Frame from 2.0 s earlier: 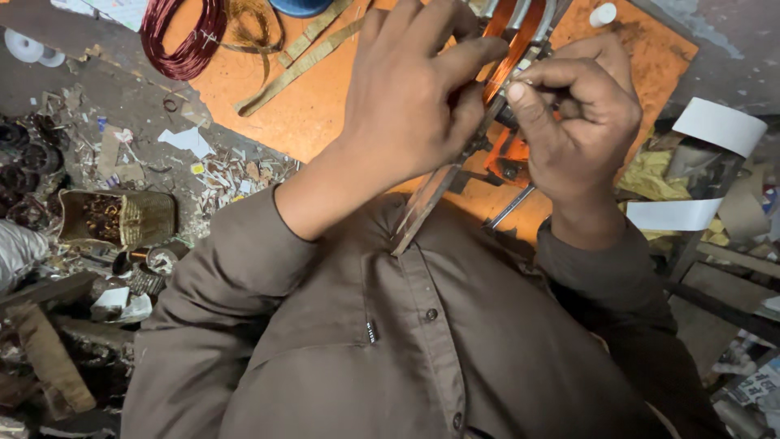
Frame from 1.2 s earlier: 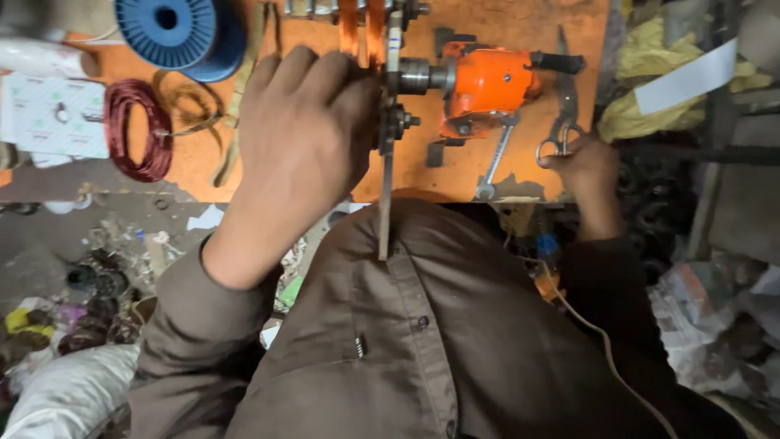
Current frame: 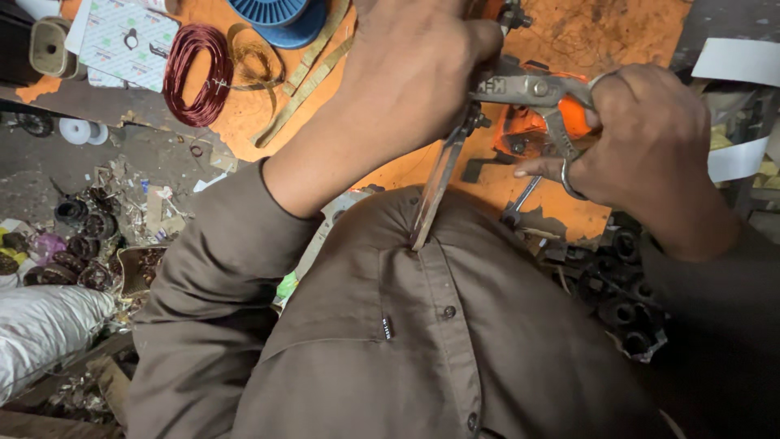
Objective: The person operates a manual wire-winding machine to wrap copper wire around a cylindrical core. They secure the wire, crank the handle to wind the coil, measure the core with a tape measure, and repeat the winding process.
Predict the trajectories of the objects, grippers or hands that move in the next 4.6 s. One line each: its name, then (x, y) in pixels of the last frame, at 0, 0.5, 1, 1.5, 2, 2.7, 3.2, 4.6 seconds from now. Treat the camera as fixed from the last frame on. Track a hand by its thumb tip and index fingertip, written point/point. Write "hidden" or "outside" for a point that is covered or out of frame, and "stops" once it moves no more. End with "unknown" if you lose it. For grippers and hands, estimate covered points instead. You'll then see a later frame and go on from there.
large metal scissors: (542, 93) (531, 86) (717, 111) (607, 152) (584, 160) (584, 160) (584, 160) (513, 208)
metal winding arm with stepped cones: (469, 110) (475, 94) (471, 70) stops
bright copper wire coils: (490, 12) (482, 13) (452, 61) stops
left hand: (474, 65)/(471, 56) (468, 61)/(475, 49) (432, 47)/(424, 34) (368, 32)/(367, 33) (231, 67)/(225, 27) (367, 253)/(369, 235) (366, 211)/(357, 167) (345, 222)/(353, 214)
right hand: (524, 176)/(605, 117) (516, 179)/(598, 104) (655, 157)/(681, 177) (569, 191)/(589, 195) (435, 193)/(421, 171) (401, 189)/(379, 181) (373, 221)/(366, 229) (517, 239)/(519, 225)

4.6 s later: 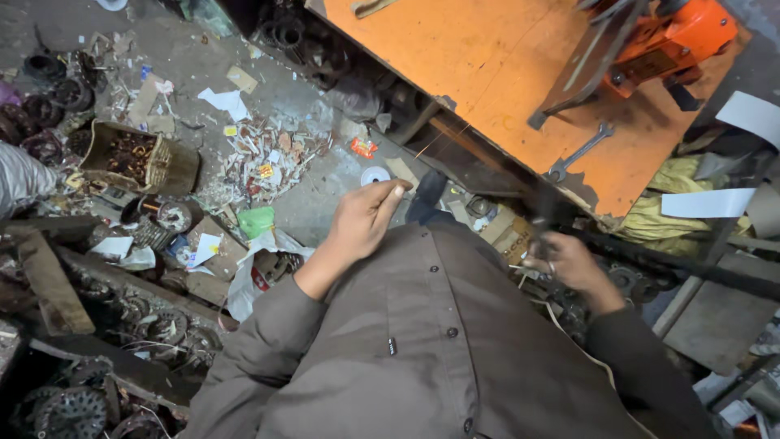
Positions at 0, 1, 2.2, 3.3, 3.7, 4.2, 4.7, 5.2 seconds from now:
large metal scissors: (540, 232) (622, 196) (661, 172) stops
open-ended steel wrench: (581, 151) (581, 151) (581, 151) (581, 151) (581, 151) (581, 151) (602, 181) (615, 202)
metal winding arm with stepped cones: (603, 43) (603, 43) (603, 43) (603, 43) (603, 43) (603, 43) (566, 28) outside
bright copper wire coils: (568, 70) (568, 70) (568, 70) (568, 70) (568, 70) (568, 70) (568, 70) (599, 40)
left hand: (399, 190)/(406, 185) (407, 166)/(416, 164) (521, 191)/(518, 189) (523, 168)/(571, 140) (475, 76)/outside (431, 117)/outside (520, 101)/outside outside
right hand: (530, 262)/(535, 249) (593, 216)/(597, 227) (525, 194)/(517, 194) (562, 51)/(589, 25) (561, 53)/(571, 59) (521, 96)/(523, 88) (498, 108)/(507, 98) (511, 122)/(523, 103)

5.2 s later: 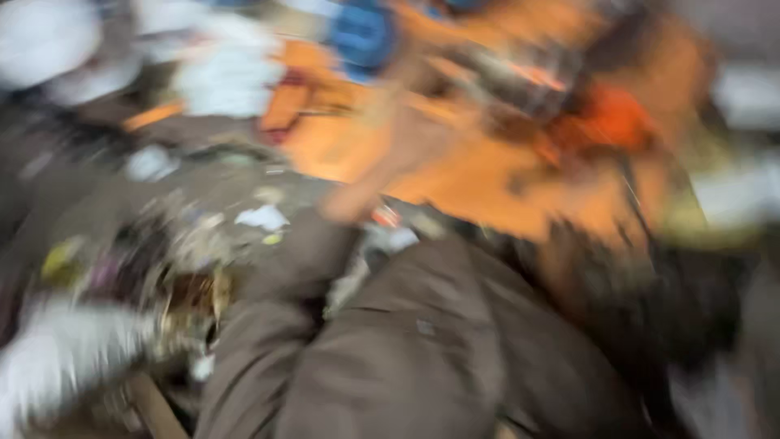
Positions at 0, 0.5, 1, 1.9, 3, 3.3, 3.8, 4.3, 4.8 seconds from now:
open-ended steel wrench: (636, 268) (667, 270) (695, 236) (569, 207) (554, 207) (655, 213) (666, 202) (662, 156) (583, 218)
metal winding arm with stepped cones: (561, 79) (629, 127) (601, 131) (584, 134) (614, 127) (603, 124) (600, 131) (599, 131) (610, 134)
bright copper wire coils: (561, 101) (593, 100) (589, 118) stops
left hand: (492, 100)/(487, 68) (552, 80)/(549, 75) (566, 216)/(512, 167) (543, 200)/(534, 197) (586, 246)/(571, 180) (542, 256)/(547, 197) (537, 262)/(541, 201) (535, 260)/(541, 199) (538, 270)/(549, 201)
right hand: (519, 196)/(526, 180) (686, 288)/(695, 285) (764, 260)/(749, 259) (544, 231)/(554, 234) (531, 254)/(523, 236) (728, 212)/(696, 209) (744, 201)/(728, 193) (684, 135)/(704, 135) (551, 257)/(573, 249)

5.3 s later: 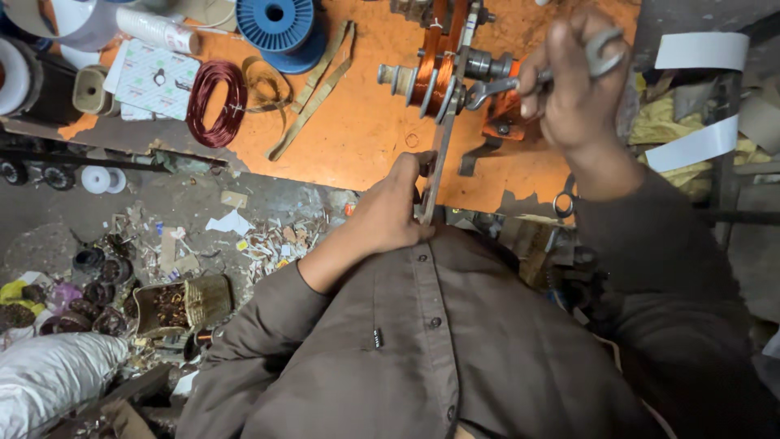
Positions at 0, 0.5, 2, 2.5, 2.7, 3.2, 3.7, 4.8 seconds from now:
open-ended steel wrench: (542, 76) (502, 50) (542, 98) (524, 61) (524, 64) (523, 71) (520, 69) (527, 75)
metal winding arm with stepped cones: (462, 61) (459, 62) (478, 67) (447, 54) (446, 56) (444, 62) (443, 61) (444, 68)
bright copper wire coils: (439, 55) (439, 55) (427, 53) (417, 50) (415, 53) (400, 51) (394, 54) (395, 44)
left hand: (432, 230)/(427, 156) (430, 226)/(424, 153) (389, 57)/(372, 23) (383, 35)/(364, 19) (400, 88)/(361, 30) (391, 69)/(351, 59) (432, 110)/(407, 100) (407, 56)/(353, 32)
right hand: (565, 30)/(556, 54) outside/(524, 6) (483, 89)/(474, 62) (500, 48)/(489, 37) (494, 46)/(488, 39) (485, 51)/(482, 41) (484, 57)/(478, 46) (485, 59)/(483, 50)

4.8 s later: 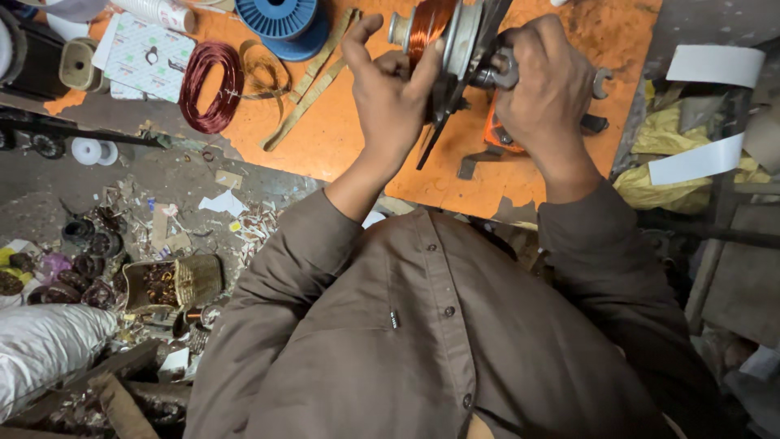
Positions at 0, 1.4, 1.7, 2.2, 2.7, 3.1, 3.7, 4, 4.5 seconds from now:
open-ended steel wrench: (555, 77) (549, 77) (548, 75) (546, 74) (541, 68) (545, 68) (508, 119) (487, 146) (480, 131)
metal winding arm with stepped cones: (469, 63) (456, 79) (456, 74) (456, 74) (424, 75) (412, 83) (406, 90) (457, 73) (411, 35)
bright copper wire coils: (429, 37) (409, 66) (405, 57) (375, 63) (288, 80) (167, 78) (174, 64) stops
left hand: (433, 48)/(379, 19) (412, 103)/(409, 85) (415, 59)/(403, 91) (375, 42)/(388, 58) (289, 77)/(305, 92) (170, 86)/(175, 89) (371, 85)/(386, 77) (408, 87)/(408, 69) (422, 98)/(404, 69)
right hand: (512, 58)/(512, 48) (530, 65)/(508, 32) (531, 68)/(510, 35) (528, 64)/(508, 35) (528, 63)/(510, 35) (527, 58)/(514, 48) (481, 104)/(498, 79) (467, 121)/(476, 105) (469, 111)/(471, 110)

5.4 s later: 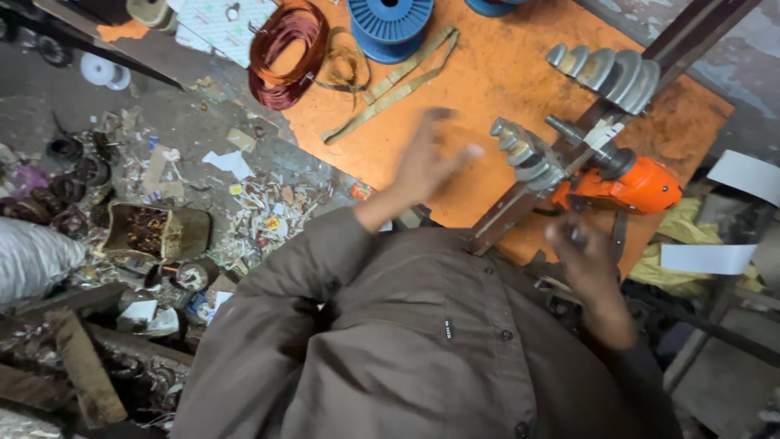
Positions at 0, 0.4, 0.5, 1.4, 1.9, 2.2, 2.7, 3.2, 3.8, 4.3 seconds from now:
open-ended steel wrench: (573, 234) (564, 253) (573, 250) (587, 253) stops
yellow tape measure: (396, 83) (410, 79) (383, 71) (427, 153) (437, 147) (448, 144) (464, 137) (489, 119) (462, 144) (483, 170)
left hand: (467, 147)/(441, 114) (360, 79)/(351, 78) (360, 74)/(356, 65) (429, 211)/(472, 142) (415, 52)/(436, 42) (463, 99)/(482, 96) (484, 86)/(478, 94) (566, 45)/(556, 46) (537, 84)/(561, 71) (516, 117)/(507, 73)
right hand: (551, 229)/(555, 237) (533, 255)/(548, 238) (534, 263)/(543, 247) (457, 200)/(449, 186) (456, 235)/(461, 229) (437, 233)/(476, 175) (453, 176)/(446, 180) (460, 163)/(451, 158) (447, 165)/(435, 161) (469, 208)/(461, 193)

